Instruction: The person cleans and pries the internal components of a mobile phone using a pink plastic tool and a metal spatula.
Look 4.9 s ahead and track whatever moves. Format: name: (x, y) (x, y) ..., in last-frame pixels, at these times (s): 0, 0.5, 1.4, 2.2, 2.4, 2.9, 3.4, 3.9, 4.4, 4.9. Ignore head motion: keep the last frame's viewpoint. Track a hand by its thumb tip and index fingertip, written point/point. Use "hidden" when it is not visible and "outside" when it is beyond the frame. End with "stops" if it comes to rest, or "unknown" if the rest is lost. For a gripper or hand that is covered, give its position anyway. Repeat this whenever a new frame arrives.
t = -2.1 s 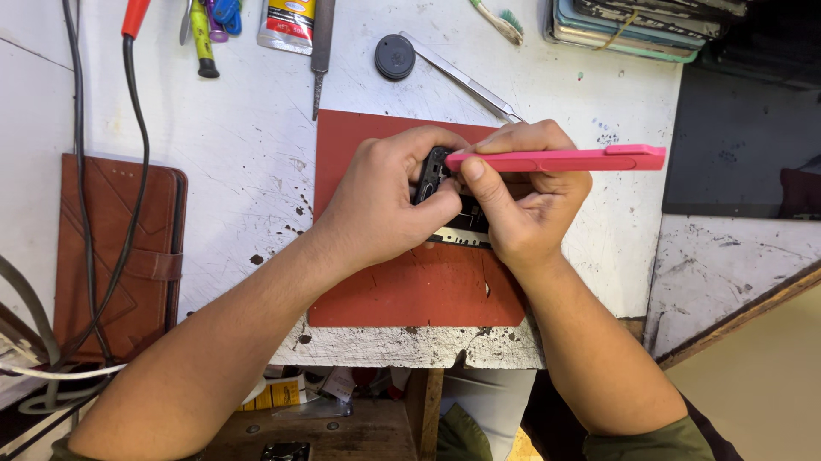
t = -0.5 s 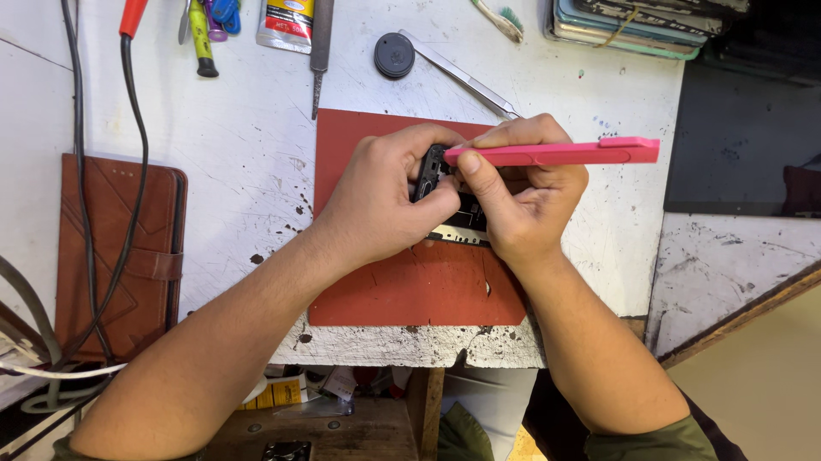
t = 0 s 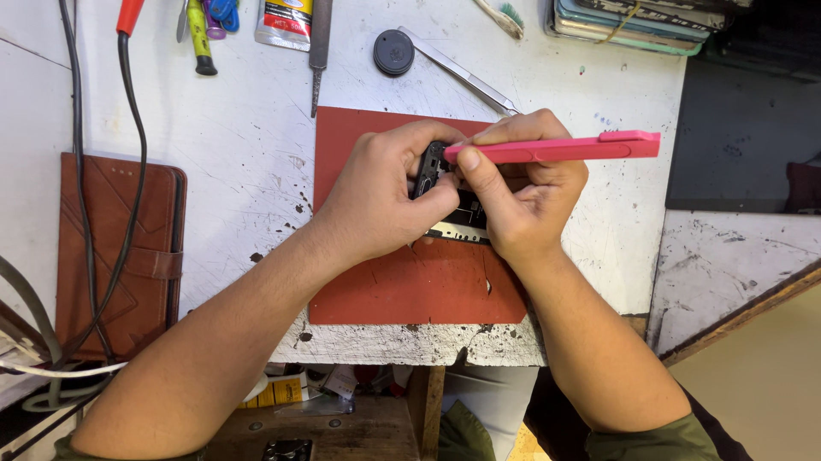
pink utility knife: (552, 149) (551, 149) (553, 155) (551, 152) (553, 153) (556, 152) (610, 139) (540, 153) (513, 164) (508, 161)
disassembled phone frame: (467, 195) (467, 195) (467, 197) (467, 197) (466, 197) (467, 197) (468, 189) (466, 186) (466, 181) (482, 188)
left hand: (450, 181)/(460, 154) (450, 182)/(461, 157) (448, 181)/(462, 155) (452, 182)/(463, 155) (450, 183)/(461, 157) (448, 183)/(463, 150) (442, 172)/(443, 135) (437, 138)/(452, 106) (433, 126)/(445, 111) (436, 113)/(426, 109)
right hand: (465, 154)/(483, 151) (466, 153)/(484, 149) (466, 153)/(485, 147) (467, 154)/(486, 150) (467, 152)/(486, 147) (468, 153)/(487, 148) (517, 118)/(539, 115) (486, 118)/(487, 109) (469, 134)/(477, 121) (471, 131)/(480, 121)

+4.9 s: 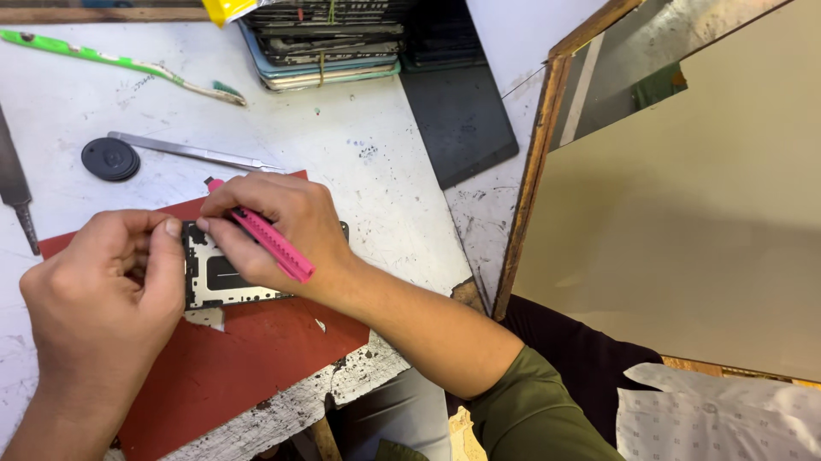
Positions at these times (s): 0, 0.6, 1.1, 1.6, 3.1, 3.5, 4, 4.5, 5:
pink utility knife: (260, 230) (259, 238) (256, 238) (247, 238) (250, 221) (251, 218) (263, 212) stops
disassembled phone frame: (254, 262) (228, 281) (219, 281) (220, 293) (226, 282) (221, 280) (226, 266) stops
left hand: (165, 221)/(156, 221) (147, 240)/(154, 239) (156, 245)/(145, 247) (138, 260)/(115, 266) (59, 252)/(68, 245) (65, 245)/(73, 231) (88, 237)/(81, 230) (88, 240)/(93, 231) (95, 252)/(119, 238)
right hand: (208, 223)/(209, 212) (193, 232)/(193, 224) (184, 235)/(183, 224) (174, 240)/(183, 233) (175, 230)/(184, 213) (178, 224)/(185, 210) (190, 212)/(196, 207) stops

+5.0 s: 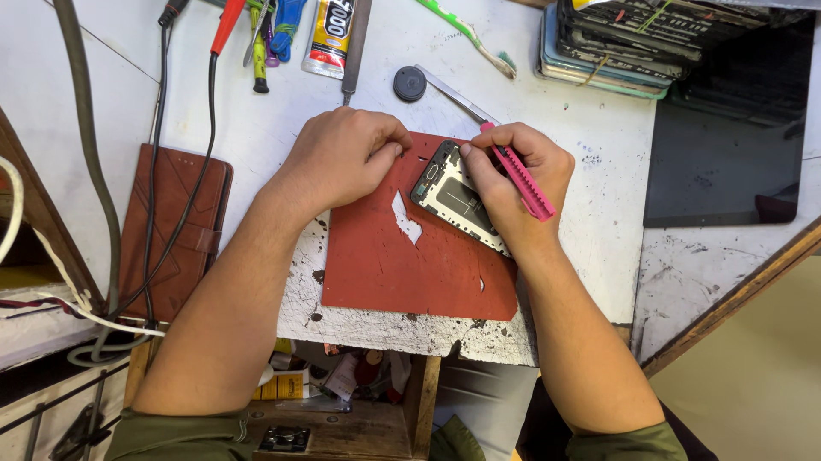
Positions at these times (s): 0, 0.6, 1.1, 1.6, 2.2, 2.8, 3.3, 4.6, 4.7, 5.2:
left hand: (390, 147)/(402, 146) (420, 150)/(420, 148) (401, 146)/(392, 146) (385, 148)/(377, 140) (386, 139)/(385, 138) (396, 117)/(393, 121) (402, 129)/(403, 122) (393, 110)/(401, 103) (418, 125)/(410, 113) (449, 186)/(436, 160)
right hand: (469, 148)/(473, 145) (475, 150)/(481, 148) (452, 149)/(460, 143) (461, 151)/(470, 145) (466, 142)/(471, 140) (466, 144)/(468, 141) (462, 152)/(467, 147) (449, 155)/(456, 150) (451, 153)/(458, 150) (465, 146)/(473, 140)

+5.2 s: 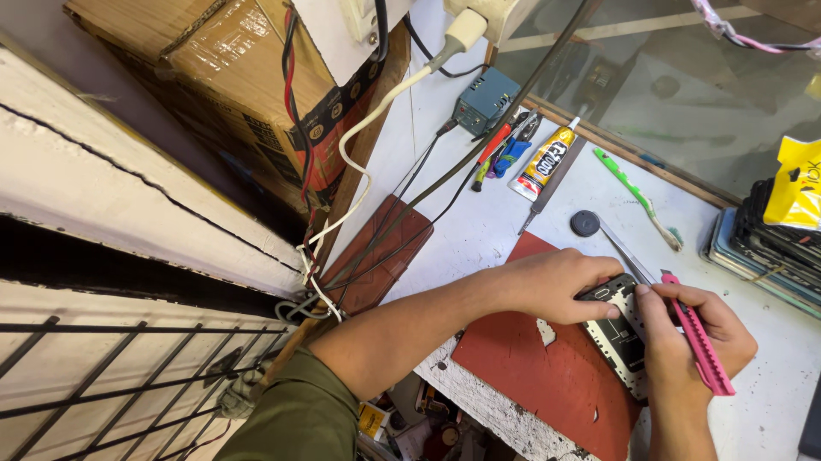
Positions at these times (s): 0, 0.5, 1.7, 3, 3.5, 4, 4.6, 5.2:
pink utility knife: (697, 334) (702, 330) (742, 326) (735, 344) (749, 336) (736, 326) stops
disassembled phone frame: (623, 333) (626, 327) (641, 324) (638, 319) (637, 318) (638, 312) stops
left hand: (615, 318)/(607, 291) (621, 307)/(633, 278) (637, 297)/(642, 292) (645, 301)/(653, 291) (643, 298)/(654, 291) (641, 291)/(652, 281) (645, 290)/(659, 279) (648, 294)/(662, 277)
right hand: (644, 293)/(653, 292) (648, 288)/(659, 286) (665, 296)/(680, 296) (658, 297)/(679, 301) (679, 297)/(711, 306) (671, 293)/(701, 309) (661, 293)/(691, 310) (664, 296)/(693, 311)

